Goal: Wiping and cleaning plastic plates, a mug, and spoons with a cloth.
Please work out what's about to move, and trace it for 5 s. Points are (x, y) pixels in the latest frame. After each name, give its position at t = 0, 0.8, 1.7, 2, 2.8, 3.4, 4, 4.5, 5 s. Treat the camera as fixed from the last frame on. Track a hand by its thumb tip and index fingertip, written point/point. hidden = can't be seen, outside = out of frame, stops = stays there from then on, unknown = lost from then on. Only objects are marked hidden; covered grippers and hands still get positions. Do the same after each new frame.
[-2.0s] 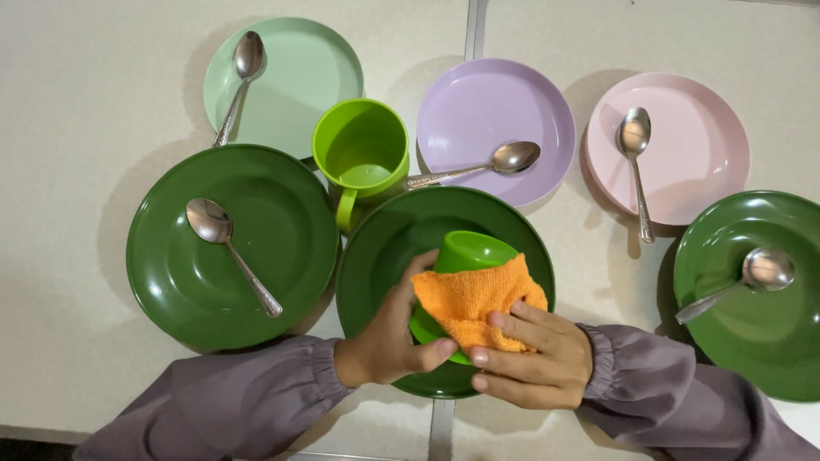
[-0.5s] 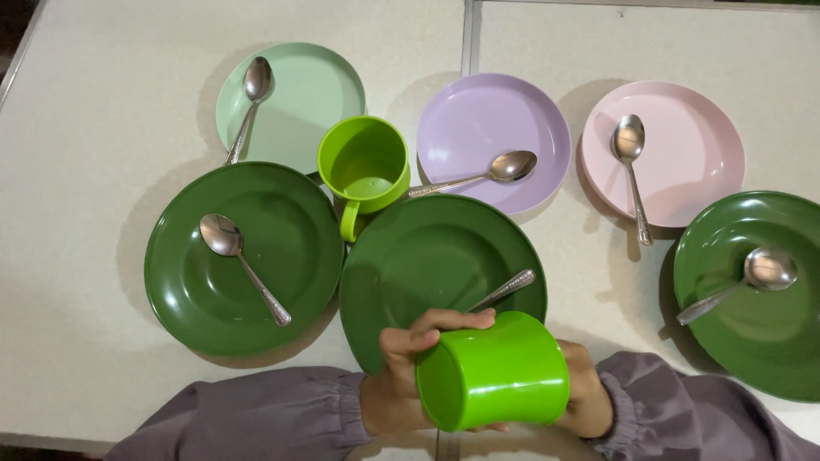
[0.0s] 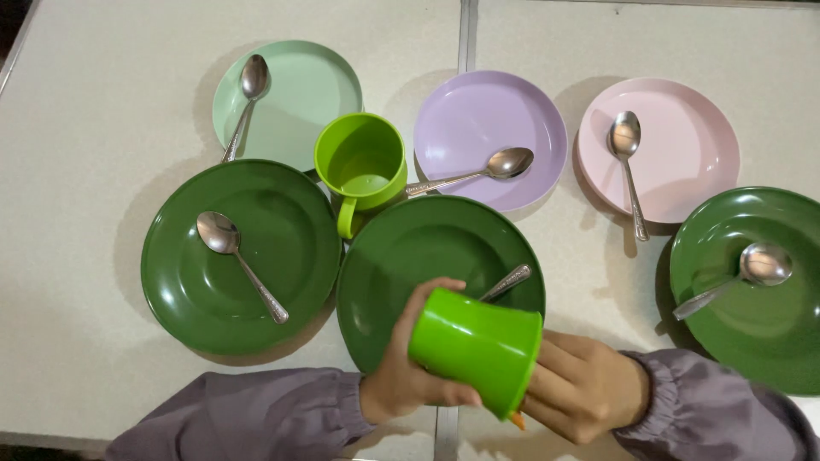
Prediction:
bright green plastic cup: (475, 351) (487, 331) (602, 208) (613, 207) (625, 217) stops
lime green mug with handle: (361, 163) (361, 163) (361, 163) (361, 163) (368, 169) (415, 227) (476, 372) (505, 319) (472, 328)
orange cloth: (518, 419) (510, 395) (702, 204) (710, 210) (633, 342) (702, 297) (515, 354) (584, 312) (531, 330)
dark green plate: (441, 297) (448, 321) (458, 326) (498, 329) stops
metal spoon: (496, 289) hidden (470, 349) (498, 351) (513, 355) (513, 355) hidden hidden hidden
left hand: (472, 399)/(458, 287) (479, 367)/(494, 314) (512, 439)/(539, 442) (504, 446)/(534, 436) (369, 215)/(355, 149) (395, 250)/(384, 228) (464, 365)/(461, 362) (440, 428)/(436, 245) (468, 388)/(456, 308)
right hand: (515, 396)/(515, 384) (526, 404)/(521, 370) (616, 254)/(630, 259) (606, 268)/(624, 245) (644, 367)/(643, 318) (742, 398)/(782, 265) (508, 384)/(482, 328) (530, 360)/(480, 300) (509, 362)/(476, 333)

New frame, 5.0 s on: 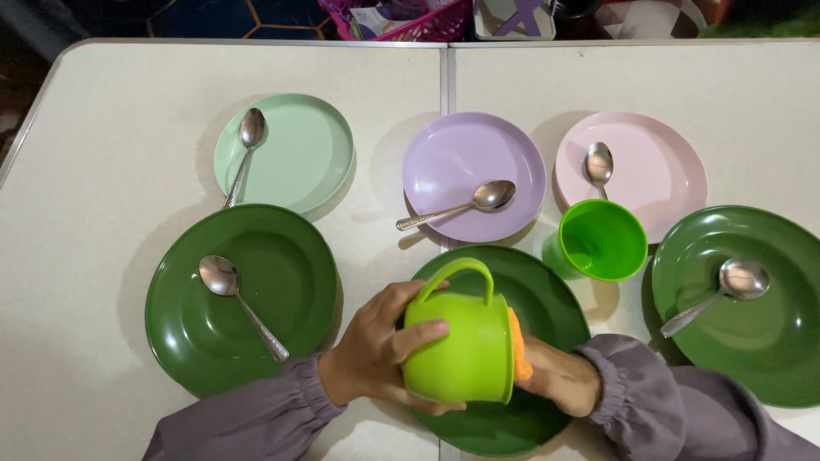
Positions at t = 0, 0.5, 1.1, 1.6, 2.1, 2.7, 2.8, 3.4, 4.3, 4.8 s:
lime green mug with handle: (459, 346) (449, 357) (453, 345) (456, 349) (456, 348) (455, 347) (457, 351) (454, 343) (434, 327) (461, 355)
orange cloth: (518, 348) (497, 397) hidden hidden hidden hidden hidden hidden (503, 344) hidden
left hand: (460, 407)/(443, 327) (447, 416)/(440, 305) (457, 412)/(438, 299) (459, 418)/(443, 307) (458, 416)/(444, 305) (452, 412)/(444, 301) (452, 416)/(449, 307) (456, 415)/(438, 300) (442, 395)/(415, 286) (459, 420)/(449, 320)
right hand: (498, 380)/(466, 353) (484, 391)/(473, 377) (478, 382)/(457, 369) (476, 384)/(459, 365) (482, 381)/(469, 364) (478, 385)/(465, 368) (476, 383)/(465, 369) (497, 364)/(485, 367) (502, 374)/(486, 353) (483, 381)/(454, 360)

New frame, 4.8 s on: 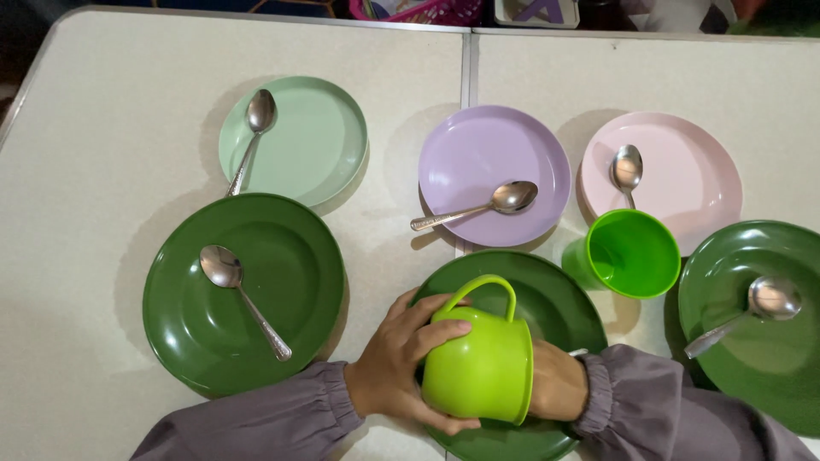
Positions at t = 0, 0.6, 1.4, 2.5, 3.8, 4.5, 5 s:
lime green mug with handle: (478, 365) (477, 363) (458, 347) (473, 352) (472, 350) (455, 334) (458, 335)
orange cloth: hidden hidden (543, 348) hidden hidden (526, 348) (513, 387)
left hand: (471, 429)/(465, 328) (469, 424)/(464, 330) (467, 415)/(440, 307) (473, 413)/(437, 324) (471, 406)/(451, 320) (464, 396)/(434, 296) (463, 399)/(436, 286)
right hand: (497, 389)/(467, 366) (499, 390)/(473, 367) (563, 368)/(537, 321) (519, 392)/(501, 376) (496, 386)/(481, 358) (552, 416)/(533, 382) (524, 415)/(509, 382)

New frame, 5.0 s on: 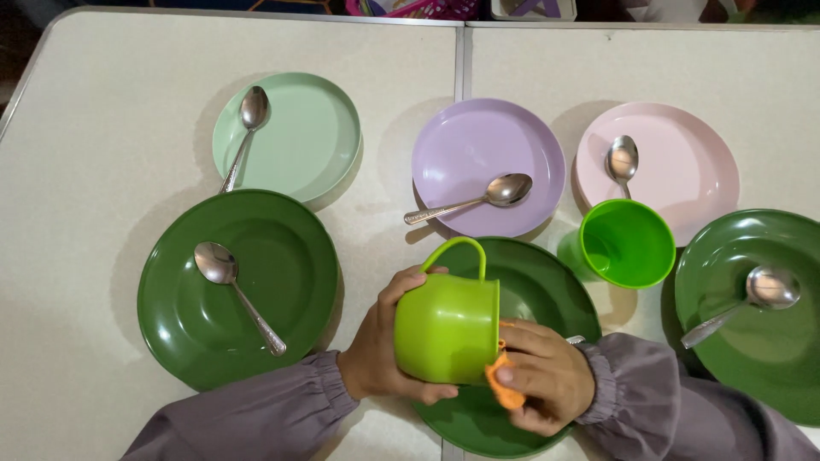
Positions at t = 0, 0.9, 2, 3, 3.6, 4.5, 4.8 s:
lime green mug with handle: (447, 329) (439, 315) (439, 333) (432, 327) (442, 340) (445, 362) (443, 358)
orange cloth: (504, 382) (497, 380) (466, 406) (469, 417) (487, 432) (501, 443) (496, 441)
left hand: (453, 394)/(424, 280) (438, 371)/(416, 259) (434, 393)/(418, 276) (422, 377)/(417, 270) (442, 409)/(419, 294) (425, 418)/(429, 337) (419, 438)/(422, 318)
right hand: (515, 410)/(499, 376) (496, 395)/(476, 361) (487, 399)/(467, 361) (476, 403)/(443, 371) (485, 391)/(469, 375) (488, 404)/(475, 396) (484, 403)/(472, 393)

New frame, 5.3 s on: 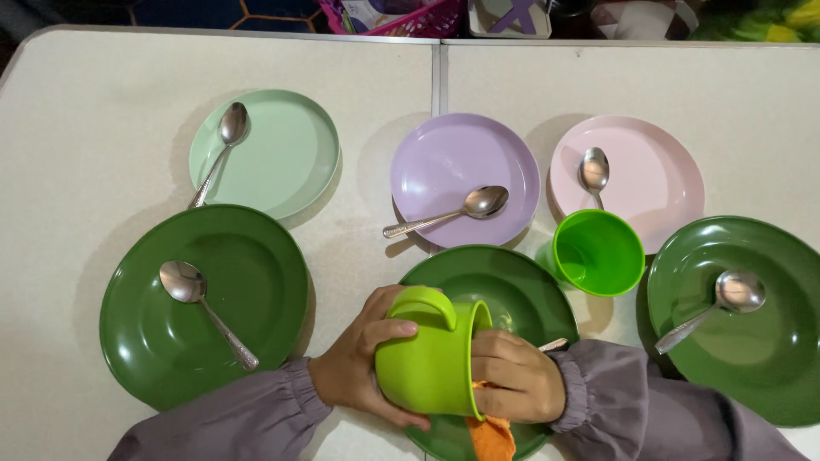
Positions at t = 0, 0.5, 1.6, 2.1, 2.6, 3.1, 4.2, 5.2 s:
lime green mug with handle: (432, 356) (433, 350) (428, 357) (428, 360) (430, 355) (433, 343) stops
orange cloth: (492, 435) (493, 417) (481, 402) (487, 410) (490, 418) (490, 412) (487, 406) (478, 405)
left hand: (422, 428)/(414, 331) (433, 420)/(418, 332) (420, 429)/(421, 301) (415, 439)/(417, 302) (428, 421)/(409, 306) (434, 397)/(415, 296) (432, 398)/(415, 291) (427, 390)/(405, 285)
right hand: (475, 400)/(460, 393) (476, 412)/(459, 393) (464, 417)/(468, 397) (460, 422)/(463, 399) (473, 407)/(461, 386) (462, 403)/(456, 377) (461, 400)/(455, 376) (462, 390)/(444, 358)

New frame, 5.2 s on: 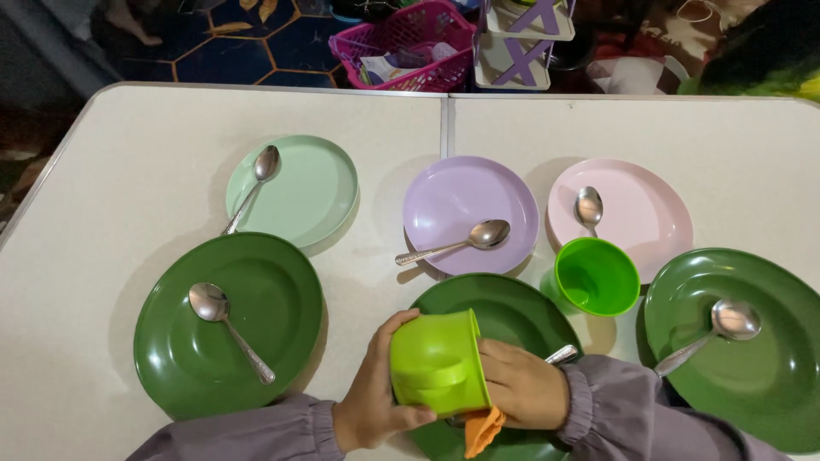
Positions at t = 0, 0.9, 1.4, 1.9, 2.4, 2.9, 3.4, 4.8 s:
lime green mug with handle: (438, 362) (442, 389) (450, 369) (441, 392) (440, 386) (461, 410) (481, 399) (487, 383)
orange cloth: (482, 430) (499, 454) (510, 421) outside (546, 379) (517, 407) (515, 337) (509, 319)
left hand: (433, 413)/(412, 314) outside/(426, 348) (451, 417)/(428, 357) (426, 456)/(430, 334) (420, 427)/(430, 328) outside/(450, 382) outside/(478, 453) (450, 450)/(413, 305)
right hand: (467, 415)/(449, 384) (484, 426)/(469, 414) (489, 427)/(463, 416) (472, 441)/(461, 430) (574, 419)/(591, 362) (503, 397)/(484, 375) (494, 364)/(491, 323) (499, 343)/(485, 316)

